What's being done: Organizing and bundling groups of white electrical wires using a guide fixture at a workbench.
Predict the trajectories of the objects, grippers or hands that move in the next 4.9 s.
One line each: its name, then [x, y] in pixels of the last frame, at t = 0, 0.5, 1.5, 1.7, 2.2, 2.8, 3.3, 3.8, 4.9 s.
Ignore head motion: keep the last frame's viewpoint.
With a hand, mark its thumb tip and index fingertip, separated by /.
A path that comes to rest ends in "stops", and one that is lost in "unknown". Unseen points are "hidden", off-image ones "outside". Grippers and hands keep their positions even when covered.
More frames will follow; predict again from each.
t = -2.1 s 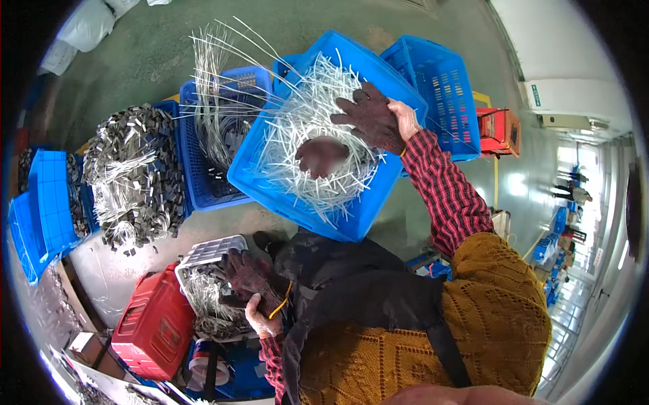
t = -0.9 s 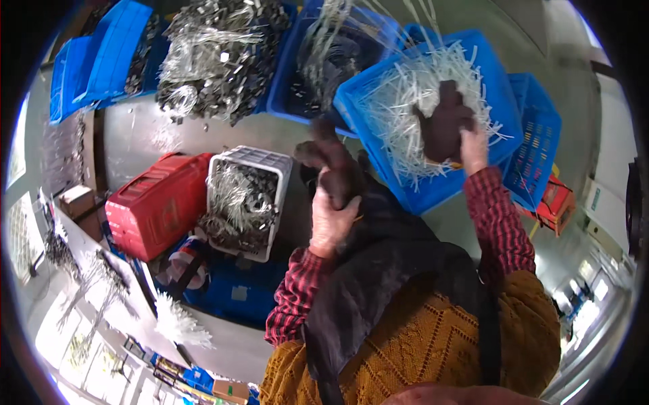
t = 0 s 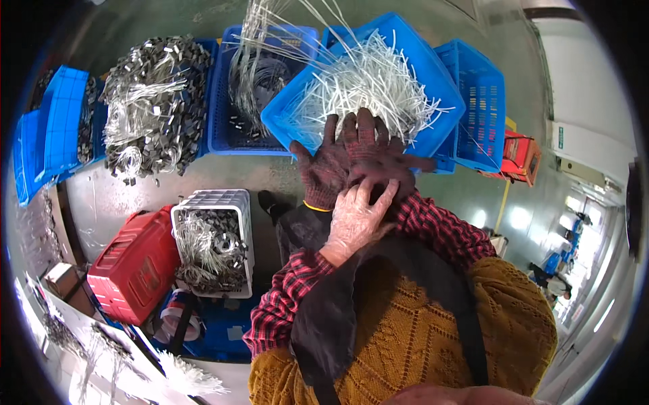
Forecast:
dark maroon work glove with yellow cuff: [377, 157] [379, 163] [337, 129] stops
left hand: [386, 221]/[389, 182] [366, 202]/[376, 178] [294, 236]/[291, 223] [258, 283]/[249, 277] [268, 319]/[260, 318] [278, 298]/[274, 299] [269, 281]/[264, 274] [215, 295]/[221, 276] [252, 305]/[236, 288]
right hand: [305, 148]/[342, 116] [411, 149]/[405, 142] [333, 219]/[312, 190] [320, 233]/[297, 226] [264, 316]/[264, 311] [258, 288]/[262, 284] [260, 302]/[261, 299] [267, 320]/[266, 314] [262, 288]/[234, 283]

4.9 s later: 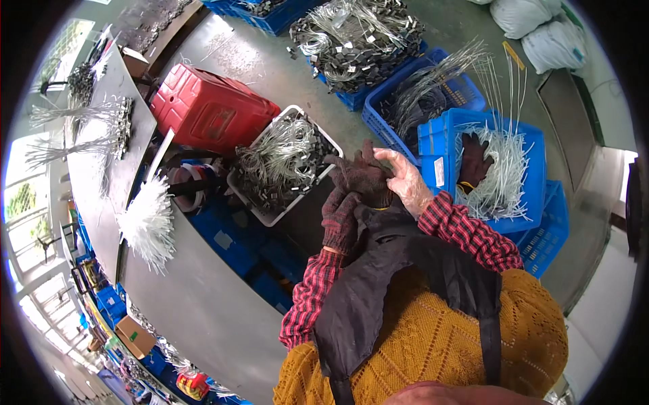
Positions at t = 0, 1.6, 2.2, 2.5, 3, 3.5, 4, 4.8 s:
bundle of white wires with metal connectors: hidden hidden hidden hidden [257, 159] [252, 168] [254, 168] [228, 178]
left hand: [356, 196]/[352, 174] [323, 209]/[320, 209] [335, 186]/[342, 187] [299, 191]/[302, 193] [278, 198]/[282, 196] [271, 187]/[269, 183] [279, 193]/[272, 187] [237, 198]/[229, 196]
right hand: [390, 186]/[377, 161] [325, 194]/[321, 189] [273, 186]/[259, 168] [279, 163]/[279, 155] [270, 149]/[263, 141] [261, 154]/[260, 150] [257, 155]/[257, 153] [295, 164]/[283, 155]

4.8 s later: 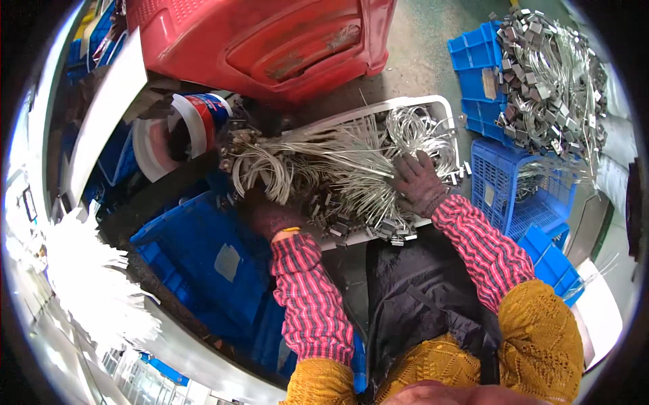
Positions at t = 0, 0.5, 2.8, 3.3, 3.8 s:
bundle of white wires with metal connectors: [262, 162] [262, 198] outside outside outside
left hand: [269, 201]/[253, 191] [276, 228]/[259, 221] outside outside outside
right hand: [403, 204]/[391, 177] [401, 248]/[395, 232] outside outside outside

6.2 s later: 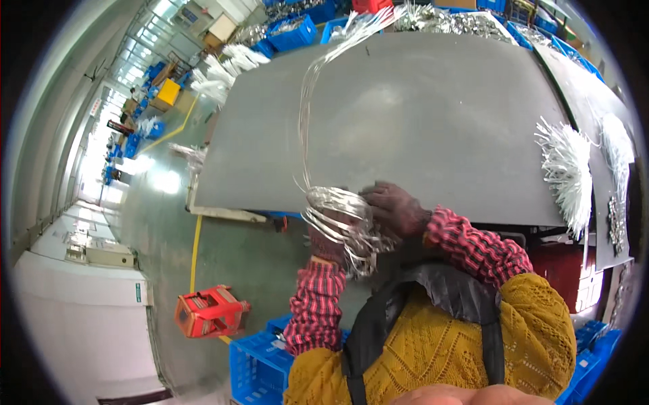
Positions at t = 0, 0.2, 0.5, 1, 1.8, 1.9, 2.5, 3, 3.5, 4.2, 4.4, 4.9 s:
bundle of white wires with metal connectors: [337, 215] [328, 223] [339, 238] [311, 223] [279, 242] [282, 226] [312, 186] [398, 133] [407, 140] [400, 204] [394, 201] [388, 144]
left hand: [352, 213]/[345, 198] [338, 212]/[333, 206] [324, 228]/[324, 215] [301, 224]/[295, 218] [276, 228]/[276, 223] [285, 221]/[289, 216] [304, 207]/[302, 200] [412, 180]/[406, 160] [428, 197]/[432, 188] [414, 249]/[417, 262] [415, 268]/[420, 271] [404, 185]/[407, 177]
right hand: [362, 216]/[353, 199] [355, 228]/[352, 221] [403, 246]/[401, 239] [383, 246]/[377, 231] [437, 210]/[433, 197] [372, 238]/[362, 206] [473, 205]/[476, 190] [382, 137]/[376, 133] [398, 147]/[393, 149] [392, 176]/[404, 168] [388, 216]/[407, 190] [389, 140]/[395, 125]

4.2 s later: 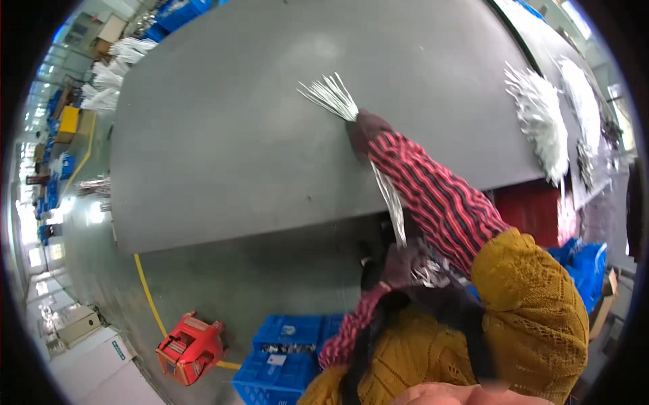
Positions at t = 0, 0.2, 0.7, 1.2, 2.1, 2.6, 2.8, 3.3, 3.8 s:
bundle of white wires with metal connectors: [385, 187] [373, 183] [350, 105] [324, 92] [372, 111] stops
bundle of white wires with metal connectors: hidden hidden hidden hidden [488, 254] [488, 254] [488, 259] [520, 280] [534, 255]
left hand: [417, 242]/[422, 255] [409, 252]/[413, 252] [381, 158]/[380, 145] [322, 138]/[326, 129] [496, 196]/[507, 174] [490, 194]/[505, 173] [493, 196]/[509, 176] [506, 229]/[517, 203] [530, 241]/[531, 227]
right hand: [359, 147]/[372, 134] [373, 207]/[391, 167] [351, 100]/[355, 79] [341, 92]/[350, 73] [475, 256]/[477, 255] [475, 256]/[474, 260] [478, 269]/[481, 268] [513, 292]/[512, 289] [532, 267]/[530, 245]

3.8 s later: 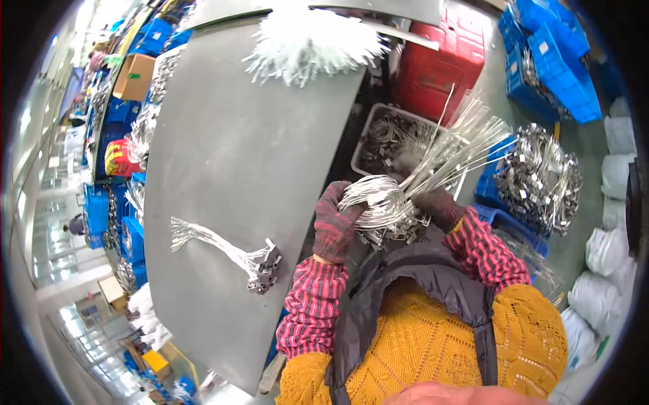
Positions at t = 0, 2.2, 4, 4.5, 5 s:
bundle of white wires with metal connectors: [387, 205] [305, 388] outside outside outside
left hand: [364, 204]/[357, 187] [302, 365]/[295, 357] [321, 401]/[310, 402] outside/[291, 399] [313, 397]/[302, 396]
right hand: [411, 203]/[402, 171] [335, 389]/[321, 387] [313, 384]/[305, 380] [319, 385]/[303, 388] outside/[319, 402]

